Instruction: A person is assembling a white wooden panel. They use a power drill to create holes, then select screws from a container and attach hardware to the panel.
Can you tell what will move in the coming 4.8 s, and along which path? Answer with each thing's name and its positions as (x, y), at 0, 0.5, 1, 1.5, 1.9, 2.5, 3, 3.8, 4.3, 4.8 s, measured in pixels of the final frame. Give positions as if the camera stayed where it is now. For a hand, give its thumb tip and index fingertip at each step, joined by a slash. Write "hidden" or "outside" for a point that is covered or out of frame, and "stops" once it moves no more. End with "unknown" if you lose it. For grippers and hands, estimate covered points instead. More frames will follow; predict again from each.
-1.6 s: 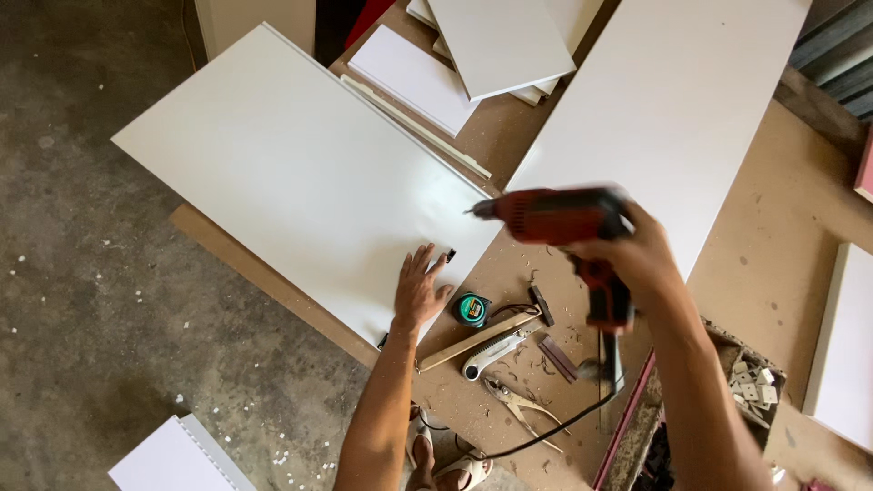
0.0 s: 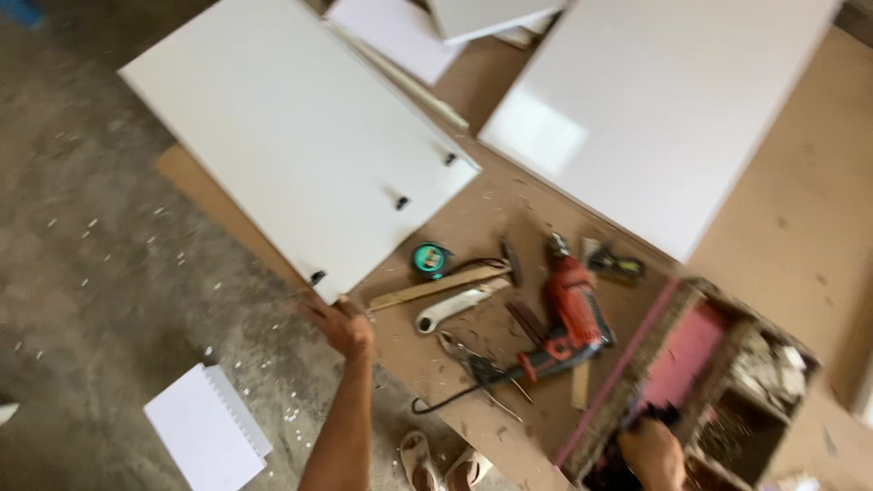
blue pen: (632, 413) (559, 273) (448, 196) (446, 197) (442, 197) (500, 160) (495, 160) (493, 162) (395, 258) (355, 281)
right hand: (620, 438)/(630, 446) (505, 268)/(506, 265) (424, 212)/(424, 215) (422, 211)/(425, 214) (420, 210)/(424, 214) (475, 172)/(472, 174) (471, 169)/(471, 172) (474, 171)/(472, 175) (370, 268)/(366, 268) (329, 288)/(326, 291)

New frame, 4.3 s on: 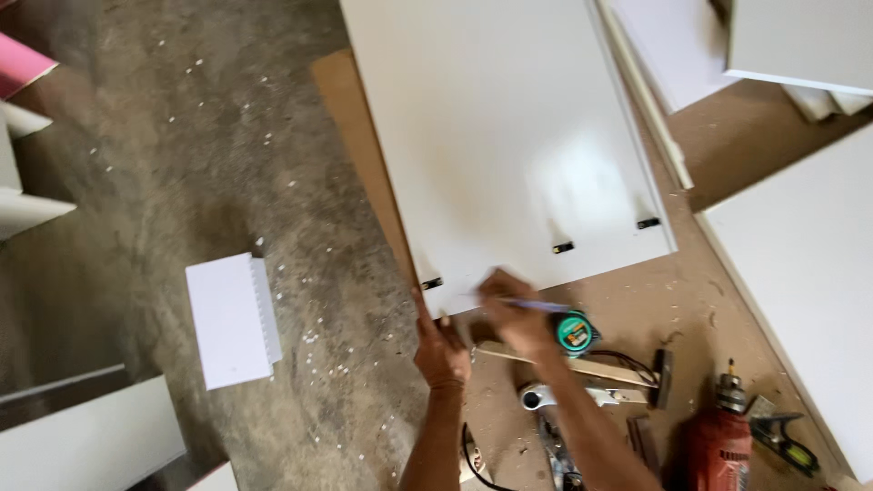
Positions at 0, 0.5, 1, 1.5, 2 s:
blue pen: (528, 303) (475, 311) (473, 312) (471, 312) (666, 253)
right hand: (493, 299)/(490, 297) (442, 302)/(438, 305) (442, 303)/(439, 306) (441, 305)/(437, 308) (641, 233)/(668, 218)

